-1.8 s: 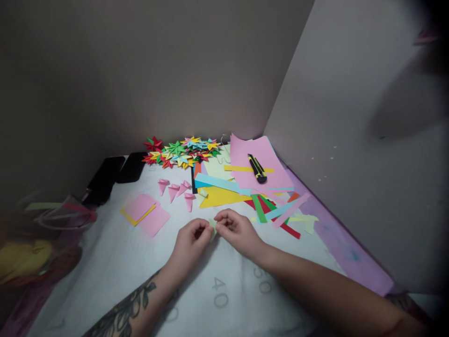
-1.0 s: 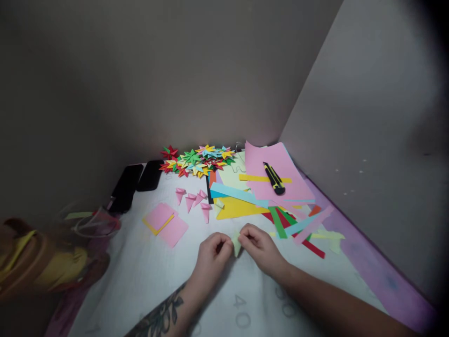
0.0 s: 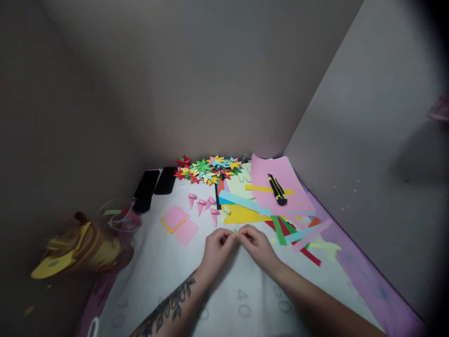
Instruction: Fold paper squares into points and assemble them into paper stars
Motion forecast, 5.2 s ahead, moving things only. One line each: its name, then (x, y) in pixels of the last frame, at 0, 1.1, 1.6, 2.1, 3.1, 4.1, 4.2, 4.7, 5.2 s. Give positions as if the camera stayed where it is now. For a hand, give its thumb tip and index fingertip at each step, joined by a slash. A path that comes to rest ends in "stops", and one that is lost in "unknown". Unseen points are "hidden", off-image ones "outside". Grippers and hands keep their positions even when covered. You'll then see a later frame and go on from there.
pale green folded paper point: (236, 233) (167, 215) (191, 215) (202, 222) (211, 225) (212, 220) stops
pink folded paper point: (192, 199) (174, 199) (193, 206) hidden hidden hidden hidden hidden hidden
left hand: (234, 235)/(235, 237) (166, 214)/(169, 214) (189, 213)/(191, 217) (205, 216)/(208, 217) (211, 221)/(211, 224) stops
right hand: (239, 234)/(241, 240) (183, 194)/(180, 190) (195, 212)/(190, 208) (223, 223)/(219, 218) (216, 220)/(214, 215) (218, 217)/(219, 212) (219, 216)/(220, 213) (221, 215)/(222, 212) (217, 218)/(219, 213)

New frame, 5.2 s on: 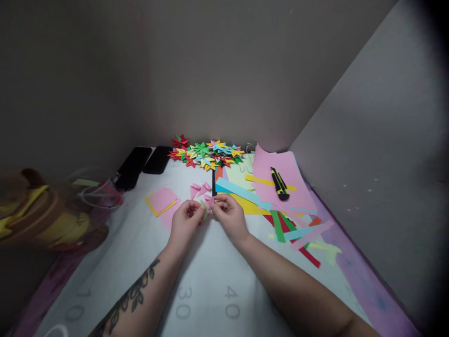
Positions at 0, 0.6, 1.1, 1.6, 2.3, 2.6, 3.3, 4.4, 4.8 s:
pale green folded paper point: (206, 208) (204, 213) (204, 214) (202, 216) (207, 217) stops
right hand: (211, 204)/(214, 200) (209, 207)/(212, 202) (208, 208)/(212, 204) (207, 210)/(210, 205) (208, 210)/(209, 207) (208, 211)/(209, 208) (212, 209)/(210, 206) stops

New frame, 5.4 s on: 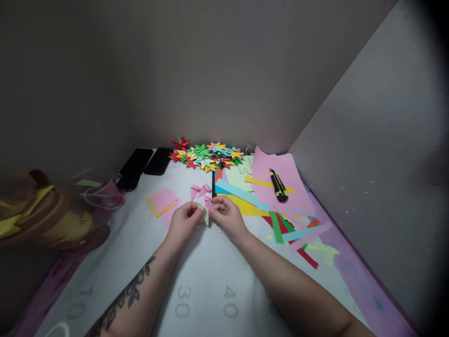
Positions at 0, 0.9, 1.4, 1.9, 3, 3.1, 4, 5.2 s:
right hand: (209, 210)/(212, 203) (212, 208)/(212, 214) (212, 208)/(213, 214) (212, 209)/(214, 216) (210, 211)/(209, 216) (209, 211)/(208, 215) (210, 212)/(209, 218) (209, 211)/(211, 220)

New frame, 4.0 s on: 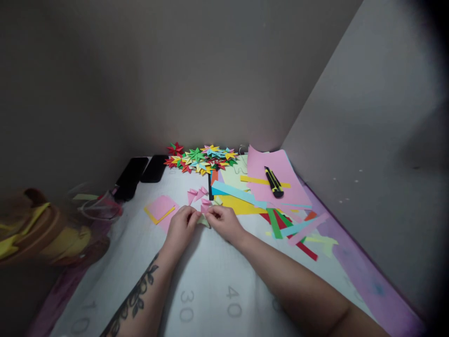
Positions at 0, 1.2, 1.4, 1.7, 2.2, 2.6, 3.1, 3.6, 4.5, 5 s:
pale green folded paper point: (205, 221) (204, 218) (204, 220) (206, 221) (205, 220) (206, 219) (233, 192) (227, 191) (227, 191) (208, 206)
pink folded paper point: (206, 205) (206, 205) (206, 205) (206, 205) (206, 205) (206, 205) (206, 205) (206, 210) (207, 220) (204, 214)
left hand: (199, 212)/(198, 220) (199, 210)/(197, 218) (199, 210)/(198, 217) (203, 215)/(203, 219) (198, 213)/(199, 219) (200, 212)/(200, 219) (196, 208)/(197, 213) (207, 201)/(204, 201) (202, 217)/(200, 218) (199, 213)/(200, 213)
right hand: (208, 215)/(207, 221) (206, 214)/(209, 223) (207, 212)/(210, 222) (205, 214)/(209, 220) (209, 213)/(210, 219) (207, 214)/(211, 220) (237, 187)/(242, 193) (232, 190)/(237, 195) (233, 190)/(237, 196) (213, 203)/(217, 209)

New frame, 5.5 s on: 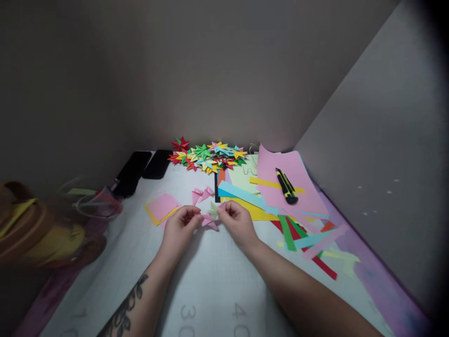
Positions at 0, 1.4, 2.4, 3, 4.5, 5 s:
right hand: (219, 210)/(226, 218) (213, 218)/(216, 225) (213, 220)/(215, 228) (217, 217)/(219, 223) (215, 219)/(217, 228) (214, 218)/(216, 226)

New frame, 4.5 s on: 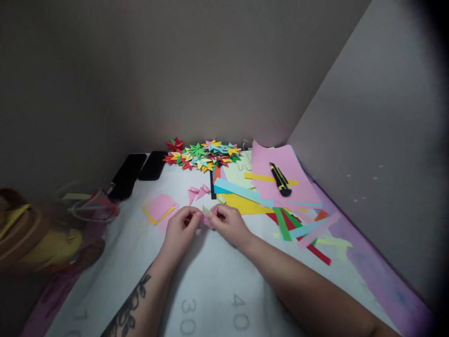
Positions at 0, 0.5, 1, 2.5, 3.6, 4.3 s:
pale green folded paper point: (206, 213) (208, 210) (207, 218) (241, 183) (216, 207) (216, 207)
pink folded paper point: (208, 222) (207, 219) (202, 219) (235, 185) (209, 207) (209, 207)
pale green folded paper point: hidden hidden hidden (225, 199) (209, 216) (208, 217)
left hand: (201, 213)/(201, 218) (204, 214)/(199, 212) (202, 219)/(198, 210) (224, 204)/(222, 199) (208, 212)/(203, 213) (205, 211)/(203, 217)
right hand: (211, 215)/(213, 224) (210, 215)/(212, 222) (208, 219)/(216, 221) (242, 189)/(247, 195) (217, 208)/(222, 214) (212, 211)/(218, 218)

